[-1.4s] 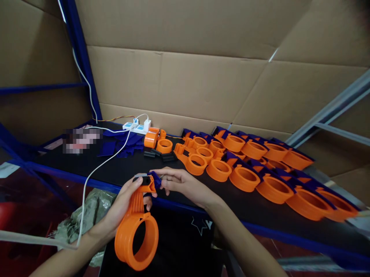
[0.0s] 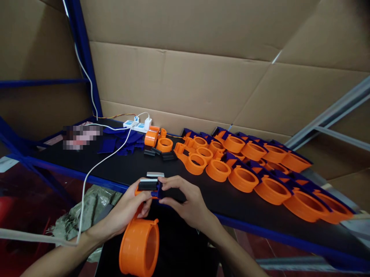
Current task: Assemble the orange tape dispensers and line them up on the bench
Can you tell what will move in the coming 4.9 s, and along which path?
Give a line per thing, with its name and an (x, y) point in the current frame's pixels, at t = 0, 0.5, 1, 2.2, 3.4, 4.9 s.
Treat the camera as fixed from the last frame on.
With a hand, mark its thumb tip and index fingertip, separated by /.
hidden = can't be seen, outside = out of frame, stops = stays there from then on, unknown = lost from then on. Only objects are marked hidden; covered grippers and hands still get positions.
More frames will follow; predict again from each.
orange tape dispenser body: (140, 235) (140, 237) (150, 229) (150, 216) (160, 209) (156, 216)
small blue side cap: (158, 190) (159, 197) (158, 184) (123, 181) (133, 182) (136, 187)
blue cover plate: hidden hidden hidden hidden (129, 129) (172, 188)
left hand: (153, 191)/(155, 188) (154, 196)/(154, 187) (144, 192)/(153, 172) (124, 176)/(141, 165) (134, 178)/(149, 168) (141, 185)/(146, 169)
right hand: (162, 199)/(163, 191) (165, 202)/(163, 207) (176, 201)/(170, 196) (136, 140)/(134, 139) (131, 128)/(130, 125) (178, 200)/(172, 177)

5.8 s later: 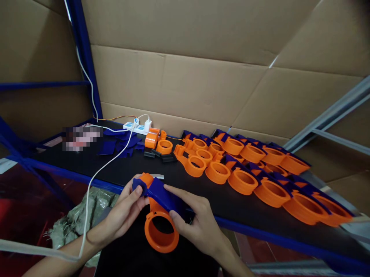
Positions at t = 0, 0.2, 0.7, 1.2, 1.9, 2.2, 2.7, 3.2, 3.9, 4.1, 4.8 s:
orange tape dispenser body: (160, 219) (160, 220) (153, 211) (151, 216) (194, 190) (212, 133) (212, 138) stops
small blue side cap: (138, 185) (139, 185) (139, 213) (138, 231) (147, 174) (196, 124) hidden hidden hidden hidden hidden
blue cover plate: (165, 197) (165, 197) (167, 214) (166, 225) (172, 172) (211, 125) (209, 131) hidden hidden hidden hidden
orange tape dispenser body: (203, 155) (203, 155) (203, 155) (203, 155) (203, 155) (203, 155) (203, 155) (203, 155) (203, 155) (202, 152) (138, 213)
left hand: (141, 183)/(145, 172) (143, 184)/(145, 177) (152, 219)/(150, 181) (150, 243)/(156, 193) (144, 186)/(149, 170) (161, 196)/(172, 192) (165, 205)/(176, 207) (166, 206)/(176, 212) (166, 206)/(175, 212) (166, 207)/(175, 212) (138, 173)/(143, 168)
right hand: (171, 207)/(164, 185) (171, 208)/(164, 186) (169, 203)/(168, 192) (168, 206)/(172, 207) (184, 177)/(178, 168) (214, 126)/(217, 123) (215, 134)/(217, 130) (198, 138)/(197, 136) (199, 150)/(199, 146) (201, 146)/(200, 145) (159, 187)/(157, 189)

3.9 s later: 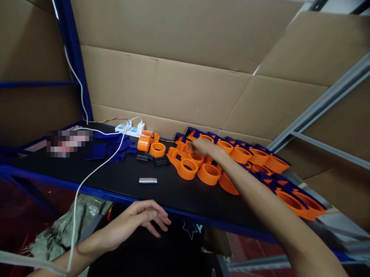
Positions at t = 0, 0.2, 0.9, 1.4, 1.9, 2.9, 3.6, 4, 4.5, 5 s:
orange tape dispenser body: (194, 156) (193, 154) (129, 221) (132, 226) (140, 232) (137, 234) (140, 229) (147, 226) (140, 225) (138, 224)
serrated metal blade: (148, 180) (148, 180) (148, 180) (149, 180) (150, 180) (146, 182) (146, 180) (142, 179) (137, 179) (134, 178)
black roller: (161, 162) (161, 162) (161, 162) (161, 162) (161, 162) hidden (160, 162) (148, 182) (139, 184) (135, 183)
left hand: (159, 211)/(168, 216) (159, 212)/(168, 217) (130, 178)/(135, 173) (136, 180)/(141, 176) (152, 195)/(153, 182) (147, 190)/(150, 181) (147, 187)/(150, 182) (147, 187)/(148, 181) (142, 184)/(144, 183) (140, 184)/(141, 178)
right hand: (191, 152)/(191, 148) (193, 148)/(192, 147) (151, 192)/(149, 194) (152, 181)/(149, 183) (158, 180)/(155, 178) (162, 165)/(157, 162) (161, 165)/(157, 161) (153, 184)/(146, 177) (153, 191)/(142, 188) (152, 198)/(140, 195)

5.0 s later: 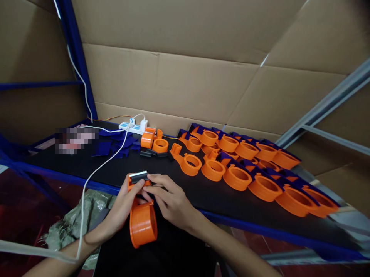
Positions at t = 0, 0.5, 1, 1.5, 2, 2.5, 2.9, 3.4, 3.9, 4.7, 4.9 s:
orange tape dispenser body: (142, 216) (144, 215) (138, 220) (139, 223) (138, 221) (138, 220) (142, 224) (143, 226) (146, 225) (141, 230) (140, 230)
serrated metal blade: (138, 174) (139, 174) (138, 174) (141, 176) (140, 175) (138, 174) (148, 177) (147, 179) (144, 178) (147, 181) (147, 180)
black roller: (139, 178) (141, 178) (136, 180) (140, 182) (138, 180) (136, 180) (145, 182) stops
small blue side cap: hidden hidden hidden hidden hidden (142, 152) (162, 182) (159, 181) (156, 184) (157, 188) (158, 188)
left hand: (145, 179)/(145, 174) (143, 178)/(144, 174) (143, 181)/(145, 182) (147, 184)/(149, 186) (144, 181)/(148, 185) (143, 179)/(147, 181) (149, 184)/(149, 182) (151, 185)/(151, 181) (150, 184)/(148, 178) (151, 186)/(153, 183) (150, 186)/(152, 185)
right hand: (156, 193)/(144, 190) (158, 196)/(146, 189) (159, 166)/(147, 166) (129, 160)/(132, 157) (130, 159)/(130, 157) (143, 155)/(138, 146) (164, 190)/(160, 174) (159, 185)/(157, 173) (159, 188)/(156, 172) (161, 194)/(155, 178) (160, 194)/(154, 176)

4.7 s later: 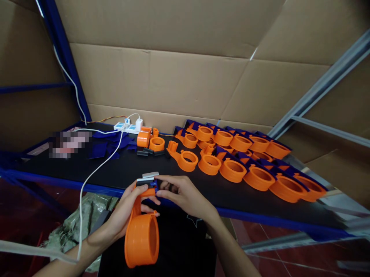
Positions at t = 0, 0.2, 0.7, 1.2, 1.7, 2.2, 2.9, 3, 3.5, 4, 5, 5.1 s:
orange tape dispenser body: (142, 229) (140, 229) (138, 231) (140, 239) (161, 237) (153, 214) (140, 213) (135, 213) (117, 233) (150, 204) (152, 199) (154, 200)
serrated metal blade: (145, 179) (145, 178) (145, 180) (148, 185) (153, 177) hidden hidden hidden (117, 188) (118, 179) hidden hidden
black roller: (145, 184) (145, 182) (144, 184) (147, 191) (154, 183) (144, 177) hidden hidden hidden hidden hidden hidden
small blue side cap: (155, 185) (156, 185) (154, 186) (157, 196) (165, 186) (152, 179) (128, 192) (124, 195) (95, 211) (120, 192) (128, 183) (128, 184)
blue cover plate: (98, 150) (98, 150) (98, 150) (98, 150) (98, 150) (98, 150) (98, 150) (98, 150) (96, 149) (123, 139) (156, 179) (155, 180)
left hand: (149, 185)/(151, 181) (148, 184)/(150, 183) (152, 190)/(150, 184) (153, 194)/(153, 189) (143, 187)/(155, 183) (139, 184)/(145, 169) (129, 173)/(147, 174) (125, 171)/(142, 167) (80, 210)/(130, 199) (117, 187)/(128, 167) (132, 176)/(132, 169) (132, 177)/(132, 169)
right hand: (159, 191)/(152, 176) (158, 192)/(152, 174) (159, 194)/(151, 177) (161, 202)/(153, 180) (168, 194)/(161, 176) (152, 209)/(154, 210) (115, 150)/(115, 147) (106, 155)/(104, 152) (99, 156)/(99, 158) (126, 136)/(126, 129) (167, 194)/(161, 167) (165, 194)/(158, 170)

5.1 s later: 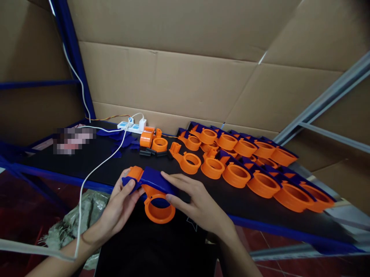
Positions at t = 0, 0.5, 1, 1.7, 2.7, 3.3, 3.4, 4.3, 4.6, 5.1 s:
orange tape dispenser body: (156, 202) (156, 203) (158, 205) (155, 211) (159, 201) (180, 136) (180, 137) (176, 139) stops
small blue side cap: (130, 183) (130, 181) (134, 183) (133, 203) (128, 183) (168, 130) (168, 131) hidden hidden hidden
blue cover plate: (159, 182) (157, 185) (158, 185) (164, 201) (157, 182) (179, 129) stops
orange tape dispenser body: (212, 167) (212, 167) (212, 167) (212, 167) (212, 167) (212, 167) (212, 167) (178, 183) (164, 190) (138, 216)
left hand: (134, 177)/(134, 168) (135, 176)/(136, 172) (141, 183)/(139, 171) (140, 201)/(137, 174) (134, 179)/(135, 168) (151, 186)/(157, 186) (152, 187)/(158, 188) (152, 189)/(160, 189) (139, 179)/(150, 169) (140, 177)/(148, 178)
right hand: (168, 196)/(161, 171) (166, 198)/(159, 174) (166, 199)/(160, 175) (167, 189)/(159, 180) (167, 193)/(158, 177) (181, 130)/(183, 128) (180, 131)/(183, 129) unknown

